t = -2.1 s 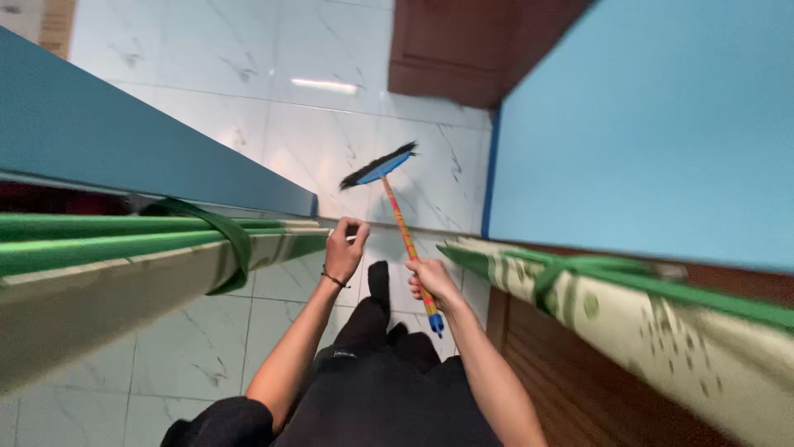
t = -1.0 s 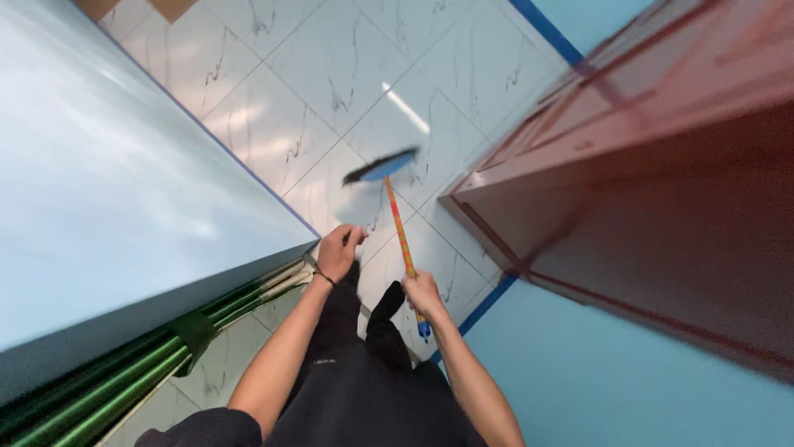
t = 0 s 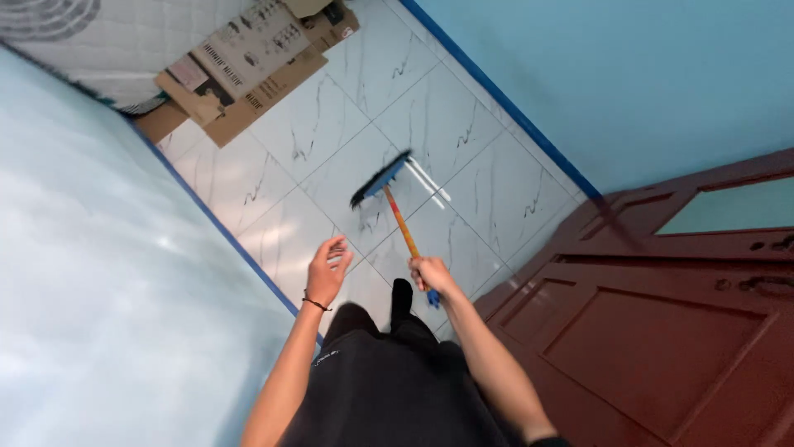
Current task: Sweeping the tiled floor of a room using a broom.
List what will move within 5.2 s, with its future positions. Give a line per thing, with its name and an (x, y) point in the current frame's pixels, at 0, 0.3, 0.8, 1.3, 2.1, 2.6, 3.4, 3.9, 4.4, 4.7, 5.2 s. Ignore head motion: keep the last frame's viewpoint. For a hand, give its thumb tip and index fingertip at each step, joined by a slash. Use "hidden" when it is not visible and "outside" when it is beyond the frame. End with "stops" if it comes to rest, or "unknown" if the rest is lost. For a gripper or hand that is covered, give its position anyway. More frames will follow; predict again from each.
broom with blue head and orange handle: (398, 215) (377, 149) (352, 57) outside (444, 64) outside outside (396, 54) (433, 67) (400, 5) (445, 127)
left hand: (350, 254)/(342, 238) (321, 187)/(313, 173) (289, 50)/(298, 58) outside outside outside outside outside outside outside outside
right hand: (411, 266)/(408, 268) (391, 195)/(388, 196) (362, 102)/(359, 105) (372, 22)/(370, 31) (425, 87)/(424, 96) outside (366, 11)/(356, 23) (370, 73)/(364, 74) (383, 71)/(378, 74) (368, 27)/(363, 29) (409, 133)/(404, 131)

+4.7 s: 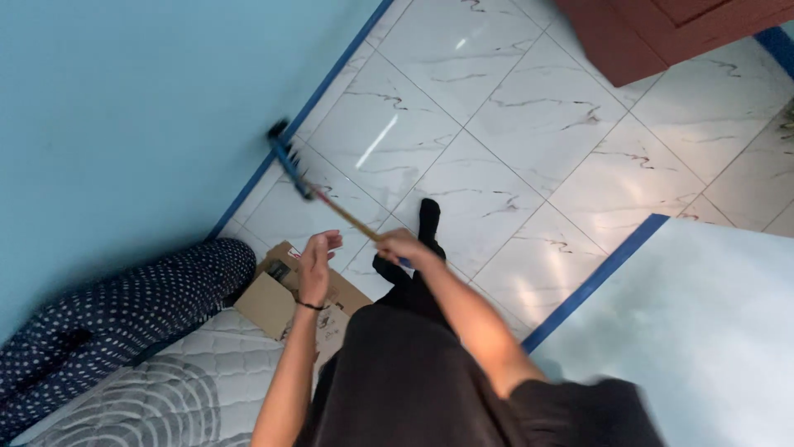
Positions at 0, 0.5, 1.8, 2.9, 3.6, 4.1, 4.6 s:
broom with blue head and orange handle: (339, 210) (469, 129) (486, 96) (486, 76) (513, 44) outside (570, 90)
left hand: (319, 237)/(336, 233) (370, 180)/(380, 183) (357, 104)/(370, 112) (363, 94)/(372, 103) (406, 76)/(410, 87) (427, 67)/(429, 79) (484, 30)/(480, 48)
right hand: (378, 245)/(378, 250) (484, 174)/(485, 182) (476, 156)/(471, 165) (462, 135)/(460, 145) (510, 93)/(507, 101) (474, 61)/(472, 74) (565, 146)/(561, 153)

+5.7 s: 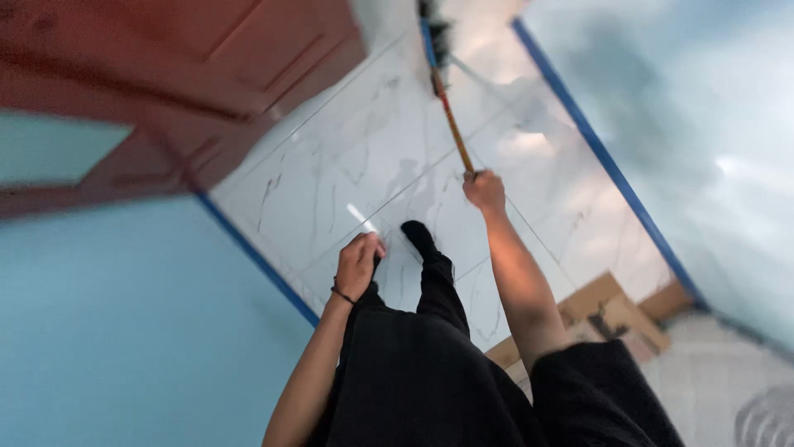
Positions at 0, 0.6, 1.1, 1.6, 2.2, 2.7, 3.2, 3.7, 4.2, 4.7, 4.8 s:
broom with blue head and orange handle: (448, 112) (516, 306) (513, 286) (516, 391) (446, 257) (467, 372) (446, 237) (503, 347) (486, 292) (555, 300) (571, 322)
left hand: (372, 237)/(379, 252) (393, 275)/(395, 273) (409, 323)/(412, 319) (450, 360)/(452, 356) (394, 286)/(398, 283) (395, 306)/(399, 304) (389, 288)/(394, 286) (410, 303)/(413, 300) (431, 300)/(434, 297) (497, 338)/(498, 333) (513, 344)/(518, 335)
right hand: (469, 176)/(479, 180) (485, 354)/(489, 351) (484, 323)/(470, 329) (460, 438)/(461, 438) (409, 293)/(410, 295) (406, 386)/(408, 392) (407, 273)/(405, 272) (438, 387)/(436, 386) (445, 303)/(447, 306) (518, 369)/(507, 369) (530, 392)/(524, 395)

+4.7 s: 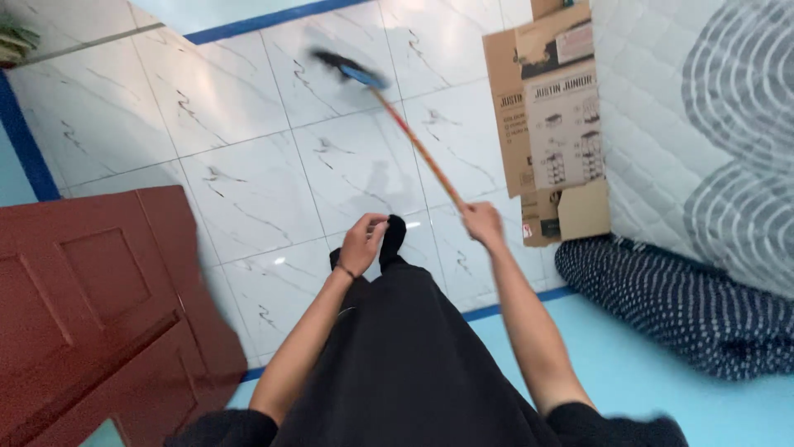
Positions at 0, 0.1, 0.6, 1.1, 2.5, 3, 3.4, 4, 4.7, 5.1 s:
broom with blue head and orange handle: (412, 137) (439, 131) (434, 168) (431, 112) outside (473, 16) outside (463, 11) outside (423, 56)
left hand: (383, 224)/(385, 218) (395, 211)/(395, 202) (359, 218)/(357, 218) (370, 193)/(373, 189) (421, 74)/(420, 74) (473, 46)/(466, 45) (504, 16)/(498, 14) (500, 65)/(510, 84) (487, 80)/(494, 92) (473, 120)/(480, 121)
right hand: (460, 203)/(462, 212) (485, 204)/(491, 208) (431, 216)/(436, 213) (465, 172)/(467, 169) (605, 39)/(611, 42) (511, 50)/(514, 40) (621, 1)/outside (497, 46)/(497, 39) (590, 34)/(593, 32) (455, 85)/(461, 76)

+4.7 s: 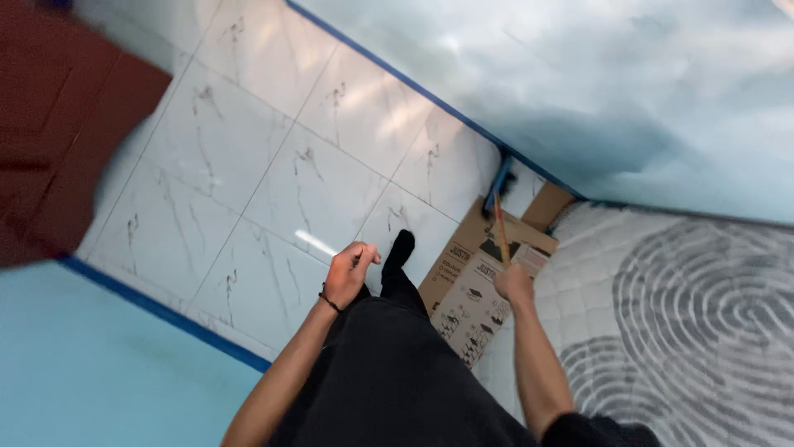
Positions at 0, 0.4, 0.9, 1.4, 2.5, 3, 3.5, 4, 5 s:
broom with blue head and orange handle: (499, 223) (395, 180) (427, 220) (367, 227) (388, 167) (487, 198) (384, 147) (318, 205) (333, 204)
left hand: (373, 251)/(376, 262) (327, 271)/(339, 274) (307, 283)/(319, 280) (275, 294)/(287, 289) (339, 279)/(341, 272) (396, 246)/(400, 240) (347, 287)/(347, 278) (295, 287)/(297, 276) (320, 290)/(317, 284)
right hand: (501, 276)/(508, 275) (397, 220)/(410, 216) (437, 290)/(443, 283) (372, 266)/(376, 268) (405, 210)/(405, 217) (500, 249)/(505, 245) (401, 178)/(404, 187) (374, 236)/(378, 236) (381, 170)/(384, 173)

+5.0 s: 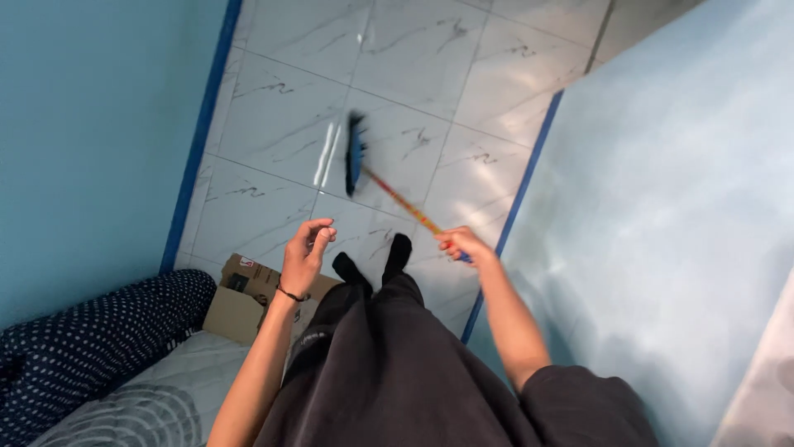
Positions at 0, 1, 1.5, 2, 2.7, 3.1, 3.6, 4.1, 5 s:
broom with blue head and orange handle: (397, 199) (356, 182) (440, 142) (370, 90) (499, 42) (398, 32) (458, 44) (412, 7) (501, 41)
left hand: (326, 231)/(330, 223) (334, 205)/(342, 221) (313, 133)/(322, 145) (352, 86)/(354, 107) (372, 18)/(374, 18) outside outside outside (380, 29)/(385, 32)
right hand: (438, 238)/(435, 240) (397, 219)/(402, 225) (451, 177)/(456, 184) (396, 137)/(395, 142) (500, 90)/(500, 95) (426, 74)/(432, 81) (473, 84)/(480, 90) (422, 70)/(427, 73) (483, 97)/(488, 102)

